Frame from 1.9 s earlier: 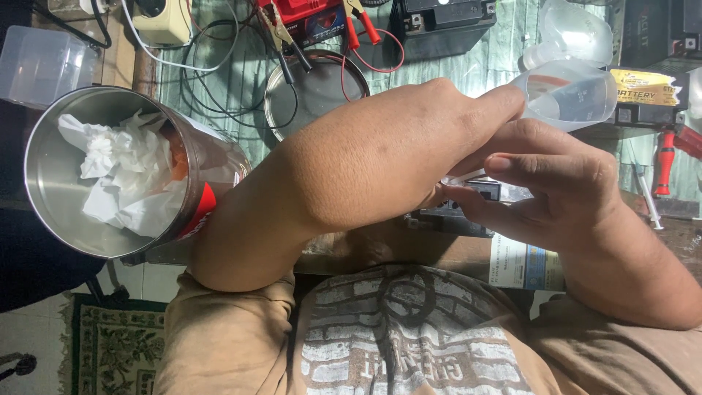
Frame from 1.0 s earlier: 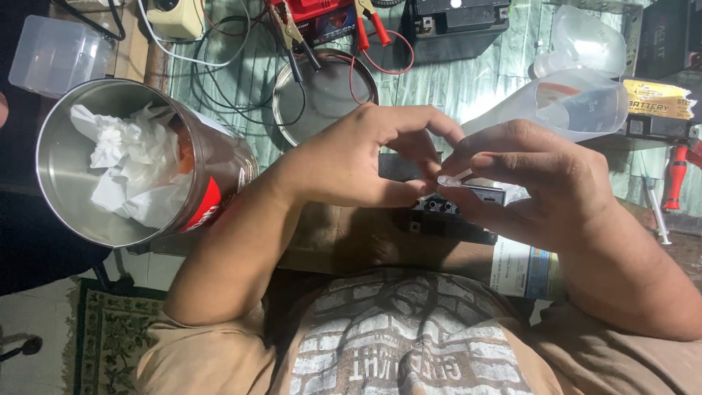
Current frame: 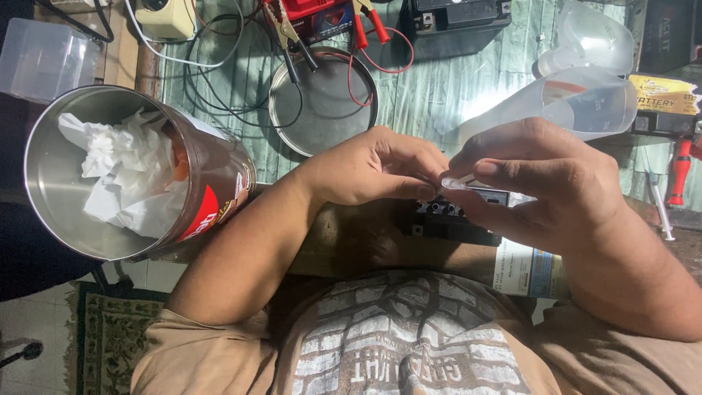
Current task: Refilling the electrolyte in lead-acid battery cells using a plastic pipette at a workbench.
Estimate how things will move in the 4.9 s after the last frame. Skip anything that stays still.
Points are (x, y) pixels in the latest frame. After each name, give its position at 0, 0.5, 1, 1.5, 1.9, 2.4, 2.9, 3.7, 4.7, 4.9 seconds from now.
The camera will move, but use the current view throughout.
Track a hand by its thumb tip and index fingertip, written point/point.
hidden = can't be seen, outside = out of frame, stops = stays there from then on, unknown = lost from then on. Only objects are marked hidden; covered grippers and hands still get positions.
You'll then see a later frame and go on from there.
thin clear plastic pipette (syringe): (454, 182) (454, 183) (450, 184) (447, 186) (442, 190) (443, 195) (611, 133) (638, 53) (620, 63) (622, 63)
left hand: (435, 199)/(445, 192) (432, 197)/(445, 191) (434, 197)/(447, 192) (433, 199)/(448, 192) (433, 200)/(449, 193) (429, 200)/(456, 181) (438, 118)/(447, 115) (635, 75)/(656, 15) (597, 79)/(623, 43) (598, 84)/(621, 45)
right hand: (449, 195)/(488, 165) (450, 194)/(476, 169) (448, 193)/(463, 175) (447, 192)/(463, 184) (446, 199)/(449, 191) (452, 209)/(459, 193) outside (642, 66)/(658, 44) (647, 60)/(640, 48) (651, 58)/(646, 50)

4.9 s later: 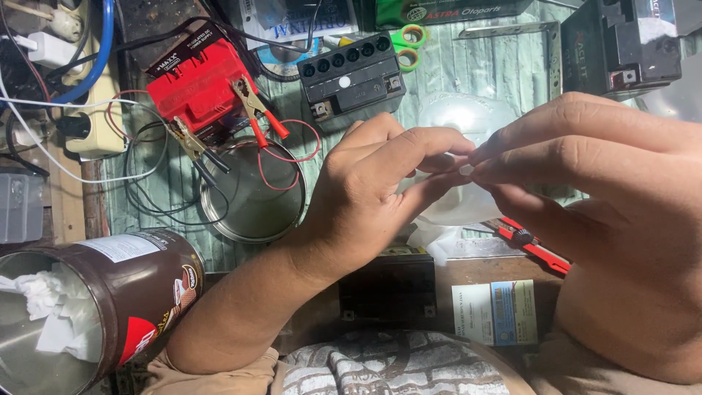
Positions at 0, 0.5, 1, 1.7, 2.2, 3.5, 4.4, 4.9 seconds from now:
thin clear plastic pipette (syringe): (466, 170) (469, 171) (471, 171) (473, 172) (476, 172) (490, 170) (498, 167) (496, 172)
left hand: (466, 176)/(465, 149) (466, 177)/(463, 153) (466, 175)/(465, 155) (468, 180)/(466, 158) (467, 180)/(464, 158) (466, 182)/(462, 155) (468, 182)/(465, 158) (466, 190)/(464, 160)
right hand: (481, 174)/(472, 169) (486, 162)/(480, 167) (487, 175)/(491, 163) (485, 175)/(497, 167) (487, 177)/(514, 172) (496, 159)/(566, 156) (521, 163)/(598, 136) (528, 170)/(597, 136)

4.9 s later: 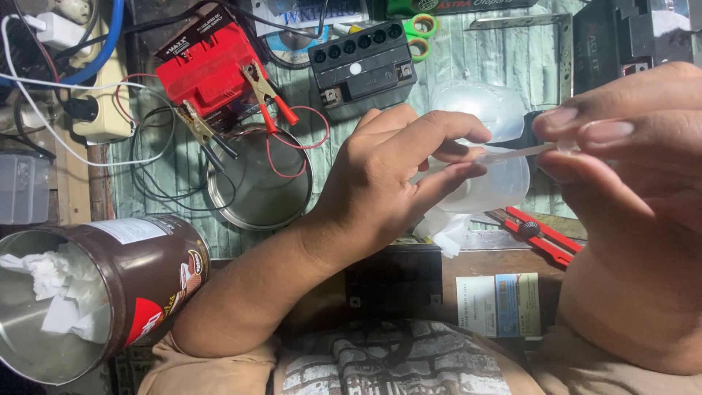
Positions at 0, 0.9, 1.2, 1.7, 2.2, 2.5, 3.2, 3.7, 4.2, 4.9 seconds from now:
thin clear plastic pipette (syringe): (512, 155) (513, 377) (376, 353) (342, 310) (339, 305) (344, 301) stops
left hand: (482, 172)/(480, 143) (475, 350)/outside (365, 351)/(330, 310) (348, 317)/(323, 272) (344, 310)/(325, 267) (343, 306)/(326, 267) stops
right hand: (543, 155)/(620, 116) (529, 328)/(558, 368) (372, 329)/outside (360, 310)/(361, 324) (356, 308)/(356, 317) (360, 301)/(353, 312) (354, 305)/(348, 320) (355, 306)/(348, 311) (354, 310)/(351, 309) (352, 309)/(361, 308)

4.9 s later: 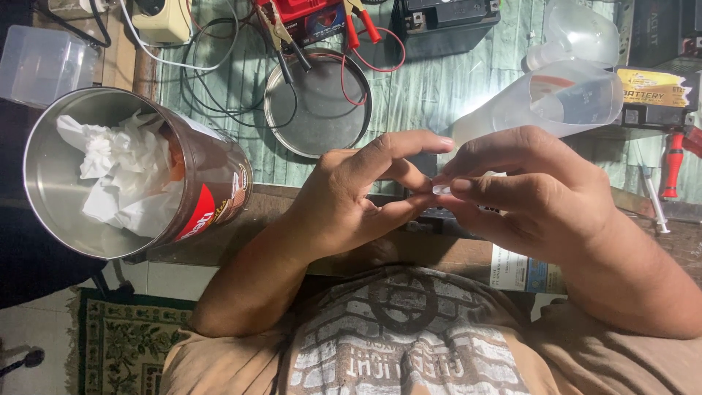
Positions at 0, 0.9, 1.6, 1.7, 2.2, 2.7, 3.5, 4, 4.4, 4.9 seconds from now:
thin clear plastic pipette (syringe): (441, 190) (438, 190) (435, 191) (434, 191) (436, 194) (600, 202) (621, 50) (610, 49) (614, 52) (617, 52)
left hand: (436, 202)/(442, 147) (436, 202)/(441, 144) (433, 201)/(440, 147) (434, 202)/(442, 147) (439, 207)/(444, 149) (594, 194)/(669, 158) (620, 75)/outside (590, 70)/outside (593, 71)/(627, 10) (588, 75)/(619, 18)
right hand: (442, 207)/(470, 190) (443, 200)/(457, 195) (439, 204)/(440, 190) (439, 206)/(438, 187) (447, 211)/(444, 198) (592, 219)/(626, 214) (634, 48)/(635, 45) (634, 51)/(629, 52) (649, 49)/(645, 49) (654, 46)/(654, 40)

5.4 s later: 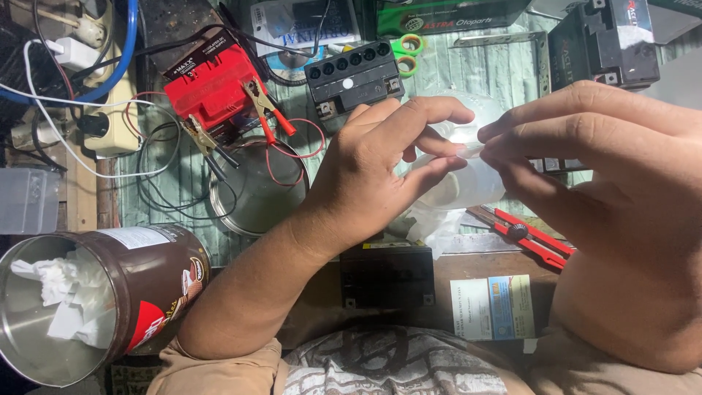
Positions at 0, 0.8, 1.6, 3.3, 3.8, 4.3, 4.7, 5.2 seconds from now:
thin clear plastic pipette (syringe): (469, 151) (477, 155) (504, 154) (492, 192) (344, 278) (340, 274) (336, 281) (335, 283)
left hand: (463, 163)/(462, 125) (464, 168)/(463, 129) (469, 166)/(464, 134) (344, 180)/(369, 160) (300, 180)/(330, 171) (301, 173)/(329, 164) (304, 174)/(332, 165) (306, 178)/(334, 165)
right hand: (484, 149)/(493, 147) (485, 153)/(512, 137) (534, 141)/(574, 165) (484, 195)/(527, 155) (356, 290)/(355, 262) (350, 283)/(349, 260) (344, 277)/(346, 267) (347, 285)/(352, 280)

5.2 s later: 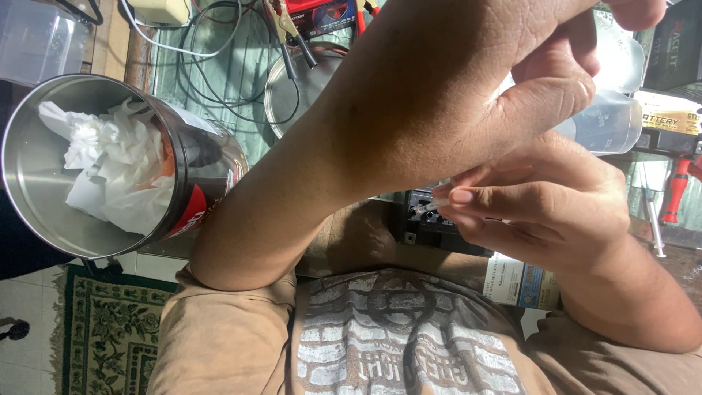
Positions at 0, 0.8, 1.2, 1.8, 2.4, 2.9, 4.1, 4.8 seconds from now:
thin clear plastic pipette (syringe): (437, 204) (429, 205) (432, 203) (567, 163) (667, 200) (586, 202) (570, 215) (552, 226)
crumpled white tissue: (506, 186) (506, 186) (506, 186) (506, 186) (506, 186) (506, 186) (505, 201) (383, 175)
left hand: (524, 44)/(589, 24) (527, 42)/(600, 21) (526, 39)/(600, 18) (554, 57)/(644, 39) (617, 71)/(626, 82) (510, 173)/(464, 186) (510, 208)/(505, 184) (367, 176)/(374, 171)
right hand: (445, 210)/(466, 201) (442, 209)/(444, 210) (444, 208)/(451, 203) (624, 160)/(680, 143) outside (618, 203)/(637, 204) (614, 241)/(643, 248) (599, 245)/(622, 247)

